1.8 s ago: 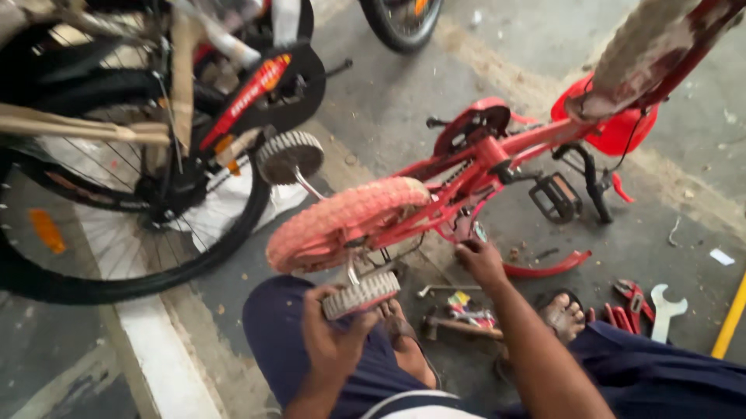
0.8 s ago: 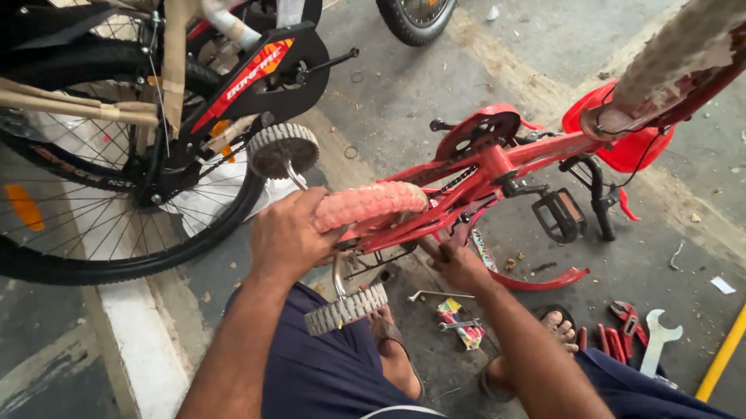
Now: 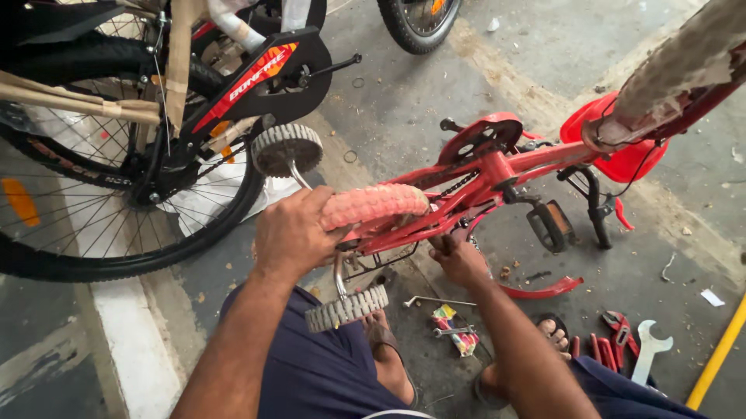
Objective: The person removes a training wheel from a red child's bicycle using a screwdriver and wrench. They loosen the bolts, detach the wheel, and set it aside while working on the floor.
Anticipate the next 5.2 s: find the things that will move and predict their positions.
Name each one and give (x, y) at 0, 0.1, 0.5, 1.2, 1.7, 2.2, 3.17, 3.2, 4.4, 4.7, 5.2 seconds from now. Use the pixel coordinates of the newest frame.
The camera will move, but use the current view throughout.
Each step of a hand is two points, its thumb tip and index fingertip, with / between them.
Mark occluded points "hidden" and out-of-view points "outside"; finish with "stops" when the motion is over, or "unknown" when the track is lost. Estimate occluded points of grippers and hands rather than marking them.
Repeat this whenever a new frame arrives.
red child's bicycle with training wheels: (480, 183) (482, 182) (483, 183) (495, 176) (484, 183) (489, 178) (495, 179) stops
wooden-handled hammer: (449, 244) (448, 245) (447, 297) (454, 324) (460, 331) stops
left hand: (354, 224)/(332, 200) (360, 226)/(335, 201) (354, 226)/(329, 203) (324, 248)/(297, 221) (344, 230)/(311, 199) (336, 227)/(309, 199) (348, 216)/(322, 201) (349, 217)/(321, 202) (364, 215)/(332, 195) (364, 232)/(329, 185) (387, 204)/(352, 192)
right hand: (426, 248)/(436, 234) (428, 245)/(441, 231) (433, 311)/(449, 304) (446, 272)/(449, 261) (415, 207)/(421, 164) (386, 172)/(394, 170) (384, 200)/(396, 170) (384, 201)/(395, 169) (385, 210)/(375, 221) (383, 210)/(375, 213) (379, 221)/(374, 225)

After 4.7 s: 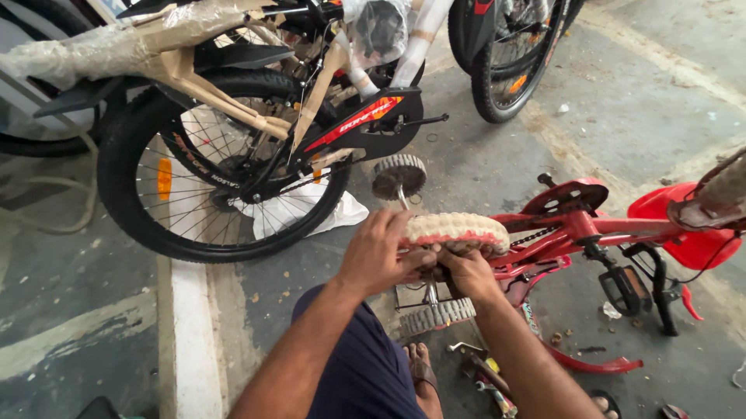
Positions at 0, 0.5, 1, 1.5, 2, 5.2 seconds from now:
red child's bicycle with training wheels: (559, 236) (557, 239) (555, 233) (559, 239) (568, 253) (558, 237)
left hand: (434, 259)/(408, 212) (455, 240)/(420, 224) (444, 232)/(415, 220) (460, 242)/(425, 216) (462, 261)/(415, 229) (430, 253)/(441, 195)
right hand: (438, 247)/(429, 250) (435, 256)/(429, 259) (516, 272)/(518, 259) (487, 377)/(483, 335) (509, 385)/(519, 383) (603, 376)/(602, 347)

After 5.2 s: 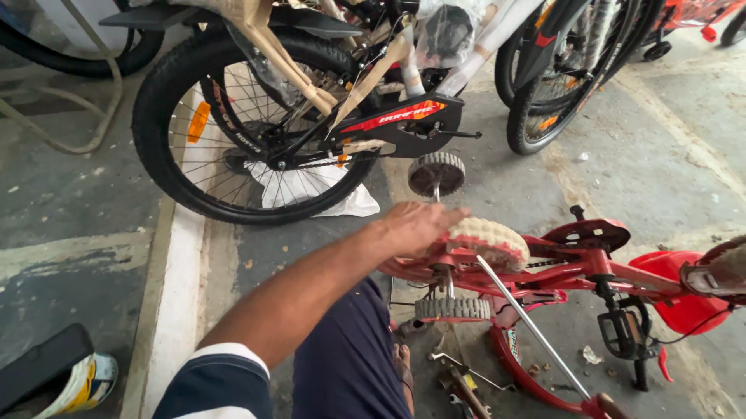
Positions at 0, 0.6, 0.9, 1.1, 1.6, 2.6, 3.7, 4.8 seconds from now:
long red-handled screwdriver: (548, 347) (534, 348) (540, 351) (537, 349) (541, 358) (561, 332) (498, 364) (536, 331)
left hand: (446, 261)/(469, 209) (457, 256)/(448, 222) (458, 255)/(449, 221) (458, 257)/(451, 224) (456, 262)/(443, 229) (464, 271)/(452, 235) (456, 263)/(455, 233) (464, 267)/(462, 222)
right hand: (578, 415)/(582, 388) (565, 405)/(570, 378) (561, 402)/(562, 369) (560, 400)/(559, 363) (572, 413)/(563, 381) (609, 396)/(596, 348) outside/(519, 383) (571, 387)/(552, 334)

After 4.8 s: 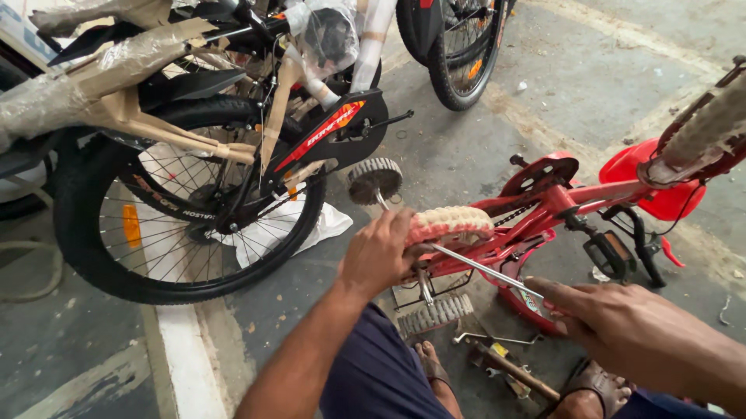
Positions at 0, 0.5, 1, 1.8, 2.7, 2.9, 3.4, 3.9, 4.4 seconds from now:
red child's bicycle with training wheels: (539, 215) (537, 215) (537, 213) (539, 213) (539, 214) (538, 213) (538, 216) (528, 224) (513, 230)
long red-handled screwdriver: (516, 284) (494, 325) (460, 309) (479, 315) (488, 310) (493, 313) (487, 221) (400, 213) (381, 199)
left hand: (429, 251)/(410, 208) (431, 256)/(406, 215) (424, 249)/(398, 224) (421, 249)/(405, 227) (423, 245)/(401, 223) (427, 243)/(403, 221) (430, 246)/(406, 220) (425, 254)/(395, 223) (415, 225)/(411, 212)
right hand: (565, 325)/(532, 281) (517, 375)/(508, 325) (489, 361)/(482, 318) (495, 366)/(491, 323) (519, 364)/(511, 313) (527, 367)/(523, 336) (506, 219)/(529, 176) (366, 185)/(405, 127) (299, 171)/(347, 116)

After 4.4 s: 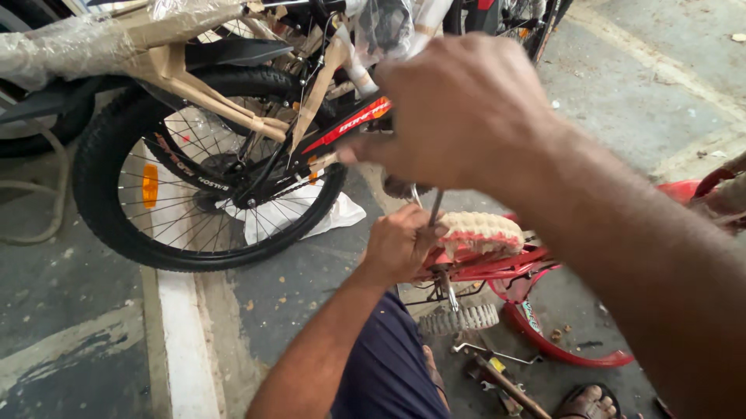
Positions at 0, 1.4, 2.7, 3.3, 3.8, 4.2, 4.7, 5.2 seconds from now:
red child's bicycle with training wheels: (548, 250) (570, 235) stops
long red-handled screwdriver: (437, 200) (461, 163) (548, 253) (535, 328) (535, 328) (527, 345) (529, 339) (494, 195)
left hand: (447, 230)/(442, 216) (453, 225)/(443, 217) (461, 248)/(462, 208) (436, 259)/(427, 213) (446, 260)/(423, 214) (451, 260)/(430, 217) (449, 258)/(411, 225) (438, 262)/(418, 211)
right hand: (360, 159)/(415, 110) (482, 259)/(471, 249) (577, 275)/(589, 244) (576, 386)/(552, 325) (578, 385)/(554, 329) (557, 396)/(549, 341) (553, 383)/(551, 363) (505, 186)/(518, 151)

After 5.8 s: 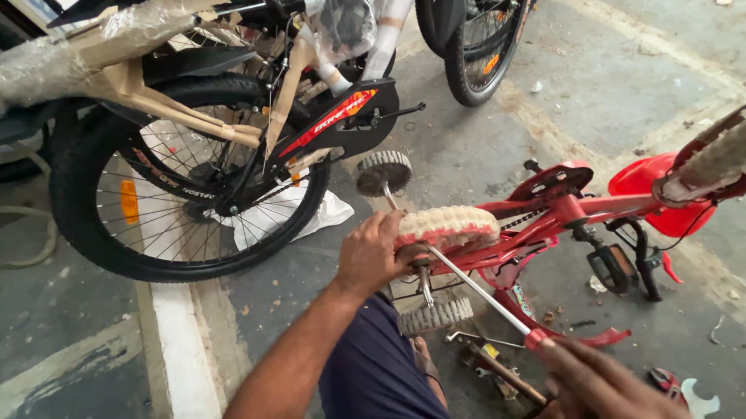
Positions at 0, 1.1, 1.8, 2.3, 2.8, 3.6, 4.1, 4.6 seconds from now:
red child's bicycle with training wheels: (548, 221) (522, 240) (548, 219) (548, 221) (547, 220) (549, 220) (548, 221) (563, 218)
long red-handled screwdriver: (515, 322) (411, 196) (453, 131) (444, 136) (450, 132) (532, 292) (469, 331) (462, 177)
left hand: (428, 254)/(400, 213) (427, 229)/(422, 209) (440, 213)/(436, 209) (437, 215)/(433, 207) (439, 216)/(435, 210) (413, 246)/(423, 203) (420, 251)/(404, 206) (429, 248)/(410, 198)
right hand: (558, 389)/(547, 348) (316, 149)/(386, 99) (437, 237)/(428, 238) (453, 242)/(440, 237) (446, 235)/(439, 240) (512, 280)/(515, 282) (470, 360)/(480, 360) (424, 187)/(443, 192)

